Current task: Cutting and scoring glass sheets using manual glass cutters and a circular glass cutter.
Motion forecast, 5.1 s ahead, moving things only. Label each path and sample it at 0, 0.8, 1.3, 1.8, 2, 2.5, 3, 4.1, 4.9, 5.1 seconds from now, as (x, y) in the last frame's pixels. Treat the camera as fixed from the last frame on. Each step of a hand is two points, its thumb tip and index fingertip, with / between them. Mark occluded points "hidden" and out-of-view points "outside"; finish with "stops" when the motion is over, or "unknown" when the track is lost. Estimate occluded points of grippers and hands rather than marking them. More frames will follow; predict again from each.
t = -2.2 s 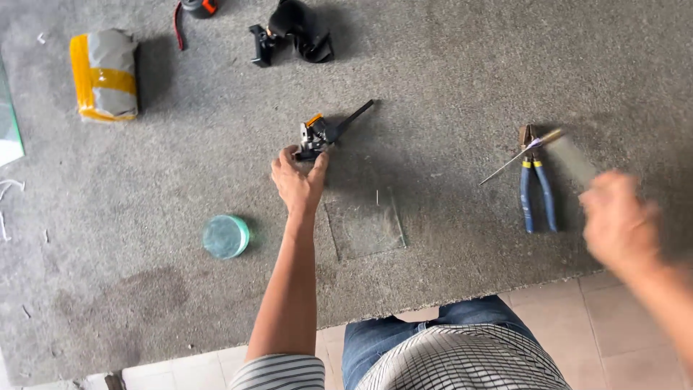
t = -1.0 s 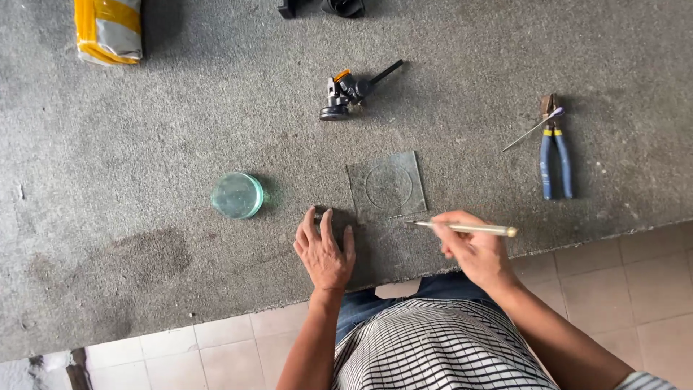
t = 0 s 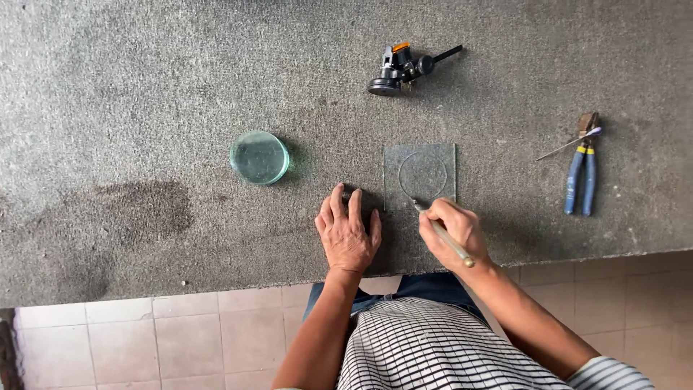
pen-style glass cutter: (444, 233) (514, 232) (501, 186) (532, 218) (547, 227) (555, 234) (547, 231) (456, 230) (445, 238) (457, 263)
clear glass piece with scored circle: (420, 177) (418, 175) (420, 176) (425, 176) (427, 176) (418, 175) (425, 176) (432, 188) stops
left hand: (375, 214)/(358, 192) (400, 189)/(382, 184) (400, 190)/(378, 179) (418, 185)/(399, 177) (418, 185)/(387, 170) (399, 175)/(374, 167) (402, 177)/(384, 172) (366, 211)/(355, 203) stops
right hand: (423, 215)/(431, 225) (490, 214)/(492, 220) (476, 173)/(476, 177) (507, 203)/(508, 205) (523, 212)/(525, 213) (531, 218)/(532, 220) (523, 216)/(525, 215) (436, 213)/(441, 220) (428, 218)/(435, 229) (435, 244)/(444, 255)

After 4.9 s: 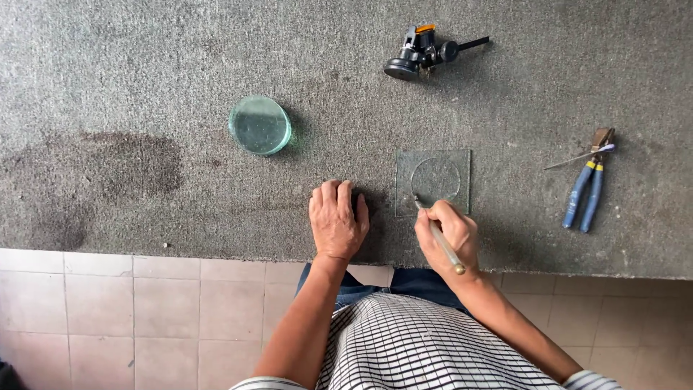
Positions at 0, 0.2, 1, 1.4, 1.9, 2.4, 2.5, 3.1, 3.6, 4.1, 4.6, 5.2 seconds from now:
pen-style glass cutter: (439, 234) (446, 261) (446, 178) (447, 200) (506, 218) (492, 236) (495, 249) (507, 179) (502, 202) (544, 230) (579, 239) (554, 218)
clear glass piece with scored circle: (433, 183) (433, 183) (433, 183) (433, 183) (433, 183) (433, 183) (433, 183) (433, 183) (433, 183) (426, 183) (436, 179) (466, 174)
left hand: (360, 198)/(351, 186) (360, 198)/(351, 186) (359, 197)/(349, 186) (359, 199)/(349, 188) (360, 199)/(351, 186) (360, 199)/(353, 187) (361, 199)/(354, 187) (363, 197)/(355, 186) (362, 197)/(355, 185) (418, 197)/(387, 190) (424, 188)/(390, 188) (454, 181)/(449, 182)
right hand: (424, 211)/(430, 224) (428, 239)/(434, 251) (433, 160)/(435, 171) (434, 181)/(437, 192) (489, 201)/(488, 210) (481, 214)/(479, 226) (480, 226)/(481, 241) (486, 159)/(486, 171) (488, 182)/(489, 195) (520, 229)/(515, 223) (581, 244)/(562, 227) (578, 211)/(551, 211)

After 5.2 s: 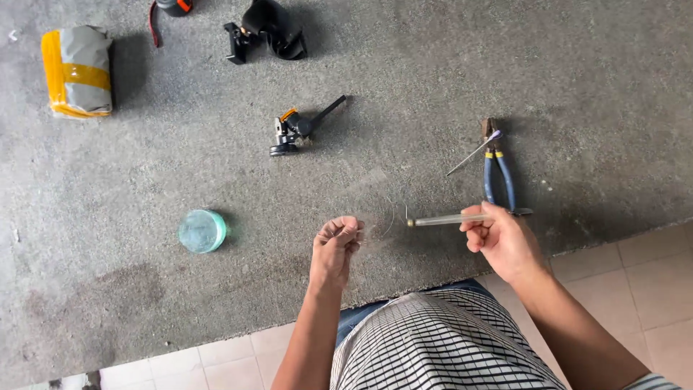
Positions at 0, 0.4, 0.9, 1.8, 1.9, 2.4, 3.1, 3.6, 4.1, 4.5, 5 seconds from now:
pen-style glass cutter: (468, 218) (444, 218) (421, 199) (421, 202) (414, 211) (375, 237) (391, 212) (382, 215) (381, 201) (380, 203) (398, 204)
clear glass piece with scored circle: (370, 208) (349, 209) (347, 221) (306, 221) (306, 224) (319, 211) (292, 209) (296, 224) (305, 232) (304, 234) (285, 238)
left hand: (355, 220)/(354, 222) (340, 223)/(338, 225) (334, 234)/(331, 237) (304, 236)/(297, 228) (302, 234)/(293, 225) (320, 240)/(314, 232) (293, 230)/(289, 226) (296, 233)/(291, 233) (309, 247)/(303, 248) (307, 248)/(300, 250) (295, 246)/(290, 248)
right hand: (484, 205)/(464, 212) (459, 204)/(440, 212) (438, 184)/(418, 192) (436, 188)/(421, 195) (426, 196)/(411, 204) (344, 227)/(349, 235) (415, 183)/(389, 205) (404, 192)/(382, 208) (404, 180)/(380, 193) (403, 180)/(380, 194) (402, 196)/(399, 202)

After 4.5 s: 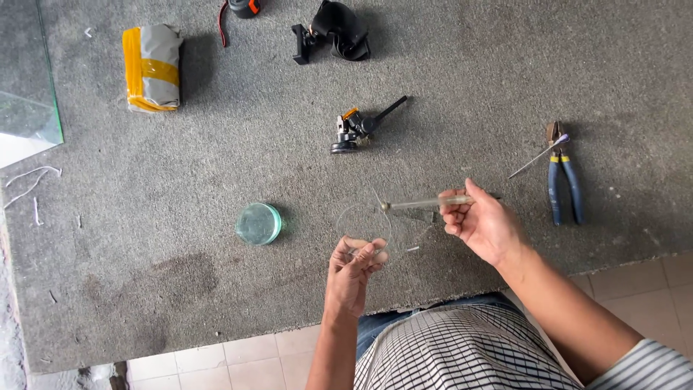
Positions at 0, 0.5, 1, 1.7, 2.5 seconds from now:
pen-style glass cutter: (443, 202) (462, 204) (436, 201) (440, 198) (419, 192)
clear glass piece with scored circle: (368, 229) (347, 233) (353, 240) (348, 245) hidden
clear glass offcuts: (417, 217) (417, 217) (417, 217) (417, 217) (342, 220)
left hand: (372, 242)/(364, 244) (356, 240)/(351, 242) (351, 247)/(350, 250) (343, 254)/(345, 254) (256, 237)/(223, 236)
right hand: (469, 179)/(444, 193) (467, 195)/(462, 201) (454, 183)/(438, 193) (459, 179)/(443, 191) (400, 209)/(416, 197)

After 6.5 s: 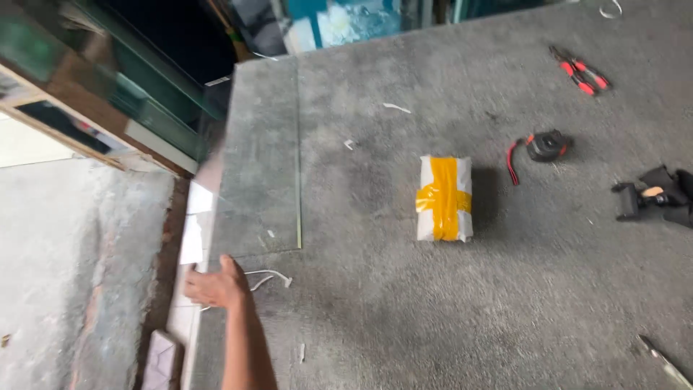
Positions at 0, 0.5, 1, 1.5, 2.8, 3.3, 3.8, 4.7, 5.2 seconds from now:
stack of green glass discs: hidden outside outside (525, 340) (519, 333) stops
left hand: (231, 258)/(203, 268) outside outside/(519, 375) (524, 374)/(496, 296) (546, 363)/(507, 297) stops
right hand: (617, 372)/(637, 348) outside outside (523, 347)/(542, 344) (538, 338)/(531, 319) (538, 338)/(530, 305) (532, 336)/(527, 309) (529, 339)/(526, 311) (528, 340)/(525, 310)

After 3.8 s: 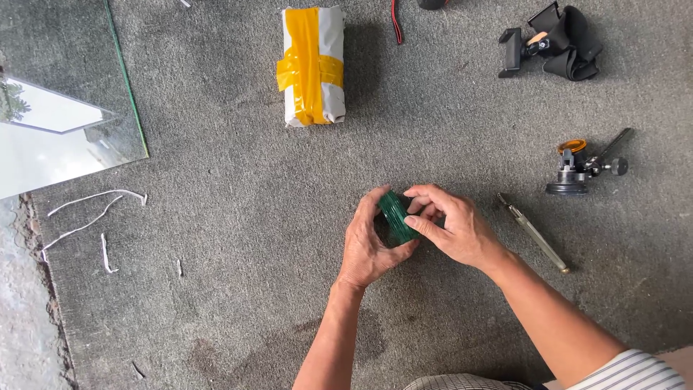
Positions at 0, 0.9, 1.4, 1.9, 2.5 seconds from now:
stack of green glass discs: (395, 218) (394, 216) (395, 216) (405, 222) (425, 214)
left hand: (415, 244)/(388, 188) (417, 243)/(388, 186) (418, 242)/(389, 185) (412, 244)/(393, 192) (422, 237)/(421, 189)
right hand: (407, 219)/(407, 194) (405, 222)/(406, 195) (404, 224)/(405, 195) (399, 234)/(409, 204) (425, 225)/(432, 226)

